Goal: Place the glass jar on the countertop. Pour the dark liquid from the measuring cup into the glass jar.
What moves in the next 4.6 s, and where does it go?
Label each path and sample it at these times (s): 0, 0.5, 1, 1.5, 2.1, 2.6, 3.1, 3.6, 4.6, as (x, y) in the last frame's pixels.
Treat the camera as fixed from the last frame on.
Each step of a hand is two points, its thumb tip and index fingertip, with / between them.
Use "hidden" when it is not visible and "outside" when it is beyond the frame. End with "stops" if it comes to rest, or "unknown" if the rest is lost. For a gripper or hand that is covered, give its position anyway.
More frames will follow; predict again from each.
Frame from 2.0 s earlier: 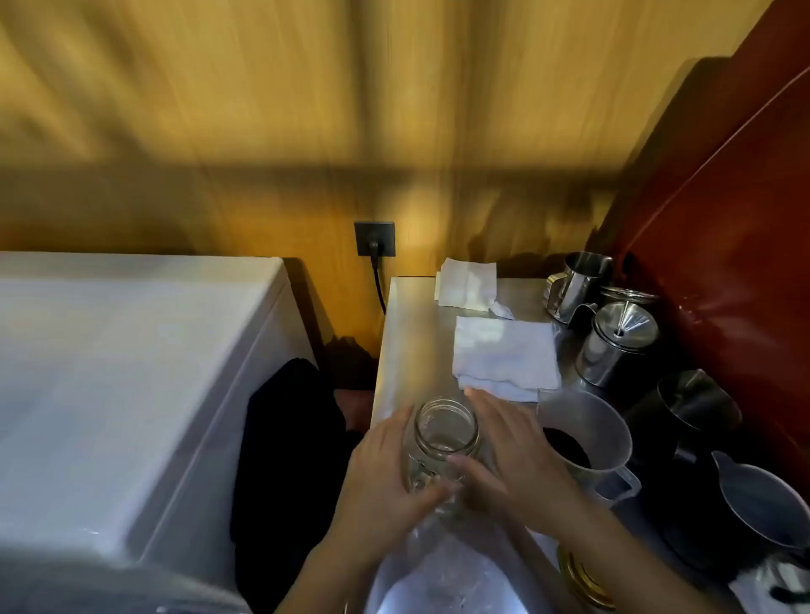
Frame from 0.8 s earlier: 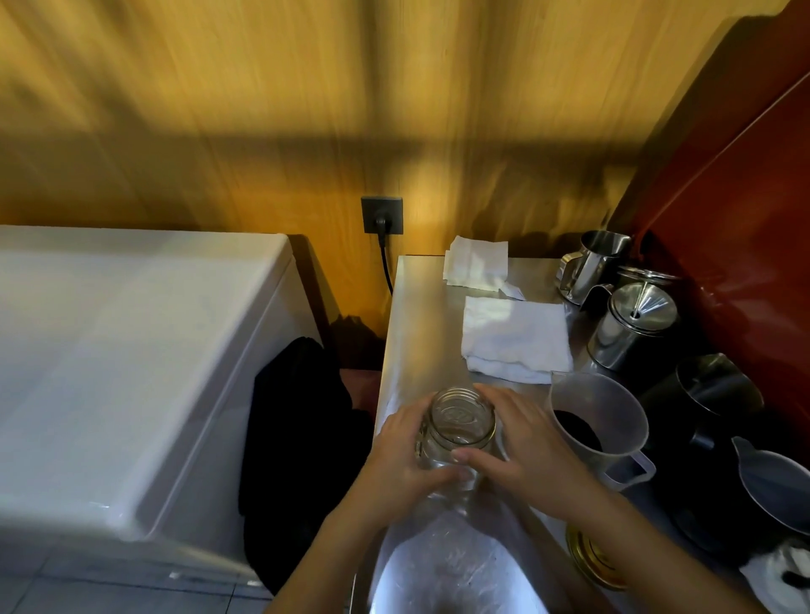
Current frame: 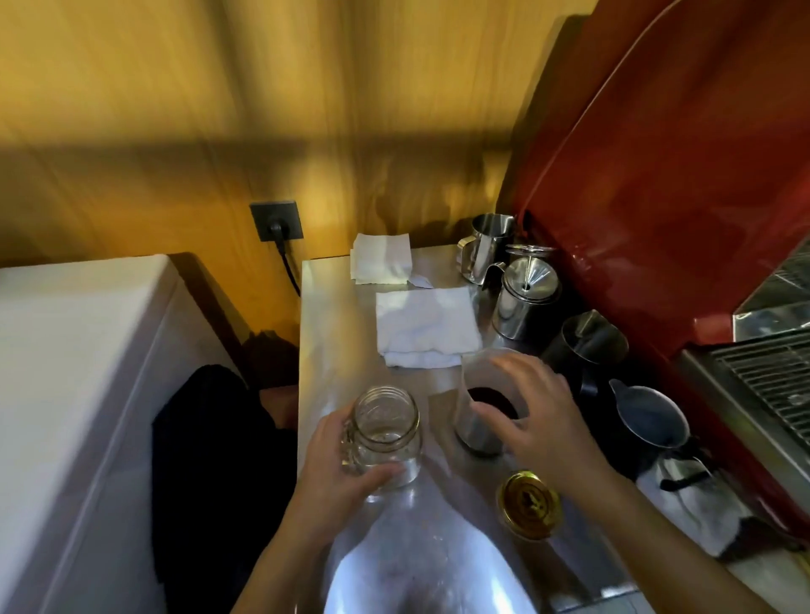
clear plastic measuring cup: (491, 401) (497, 399) (489, 410) (485, 378) (452, 359) (411, 361) (392, 365) (381, 369) (381, 369)
left hand: (410, 471)/(374, 404) (410, 473)/(375, 402) (408, 469)/(371, 400) (408, 466)/(370, 400) (411, 465)/(371, 403) (410, 463)/(370, 400) (413, 461)/(370, 401) (414, 459)/(370, 397) (421, 455)/(371, 402)
right hand: (470, 400)/(483, 351) (501, 427)/(529, 407) (521, 388)/(520, 401) (527, 357)/(520, 364) (468, 321)/(461, 309) (416, 321)/(406, 312) (390, 334)/(387, 331) (379, 353)/(384, 347) (374, 362)/(388, 348)

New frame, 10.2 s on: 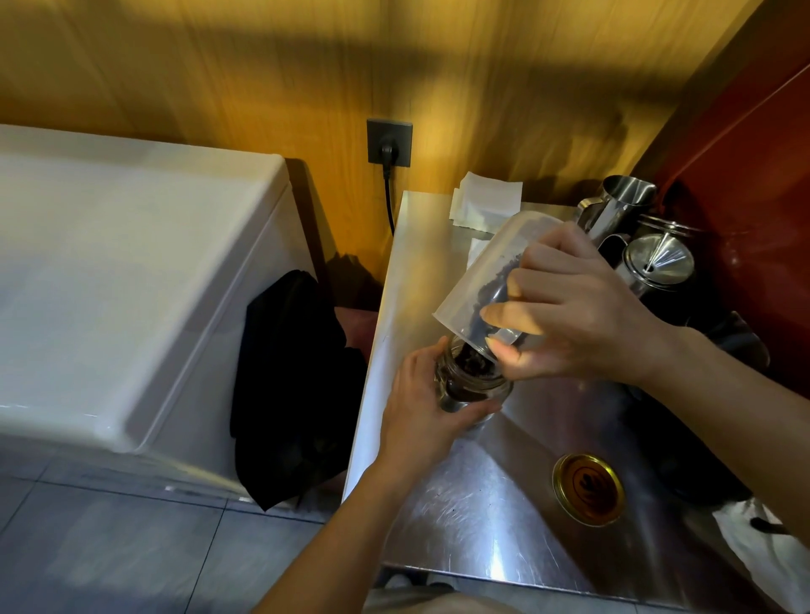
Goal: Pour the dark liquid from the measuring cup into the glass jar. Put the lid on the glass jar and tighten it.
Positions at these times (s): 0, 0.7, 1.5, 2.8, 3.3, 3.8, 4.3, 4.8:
clear plastic measuring cup: (506, 287) (503, 295) (502, 305) (516, 289) (567, 296) (600, 351) (621, 367) (621, 367)
left hand: (503, 404)/(462, 341) (502, 402)/(464, 353) (503, 399)/(464, 344) (502, 406)/(468, 345) (502, 410)/(457, 343) (502, 413)/(455, 346) (492, 410)/(459, 352) (492, 424)/(465, 362)
right hand: (480, 309)/(490, 302) (479, 334)/(488, 322) (477, 356)/(490, 349) (499, 331)/(510, 332) (610, 286)/(602, 283) (641, 363)/(637, 369) (639, 381)/(628, 378) (587, 451)/(617, 427)

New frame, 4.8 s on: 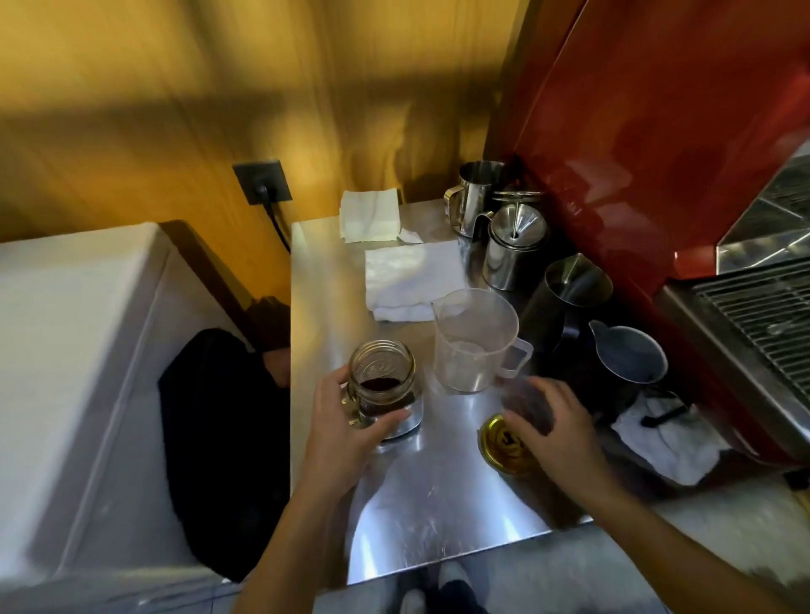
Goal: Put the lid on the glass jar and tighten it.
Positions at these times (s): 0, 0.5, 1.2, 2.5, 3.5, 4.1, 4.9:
glass jar with handle: (385, 389) (394, 401) (391, 411) (386, 428) stops
gold metal jar lid: (509, 443) (509, 443) (434, 372) (387, 388) (389, 395) (387, 399) (387, 392)
left hand: (407, 418)/(367, 369) (416, 429)/(373, 378) (421, 435)/(375, 378) (416, 438)/(375, 388) (420, 440)/(373, 387) stops
right hand: (497, 412)/(518, 381) (492, 466)/(504, 413) (416, 402)/(429, 344) (367, 427)/(374, 351) (403, 426)/(350, 375) (399, 427)/(343, 377) (362, 411)/(359, 338)

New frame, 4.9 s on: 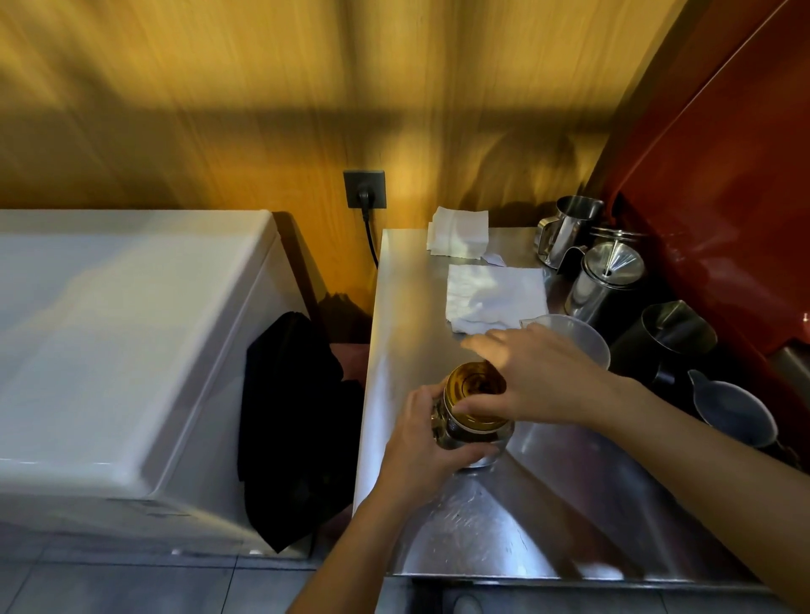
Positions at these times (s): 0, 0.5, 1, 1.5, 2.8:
left hand: (498, 452)/(461, 391) (498, 451)/(458, 390) (487, 454)/(465, 385) (496, 445)/(459, 396) (483, 414)/(448, 325)
right hand: (452, 407)/(454, 340) (475, 435)/(439, 371) (454, 428)/(444, 377) (450, 414)/(453, 380) (455, 374)/(455, 304)

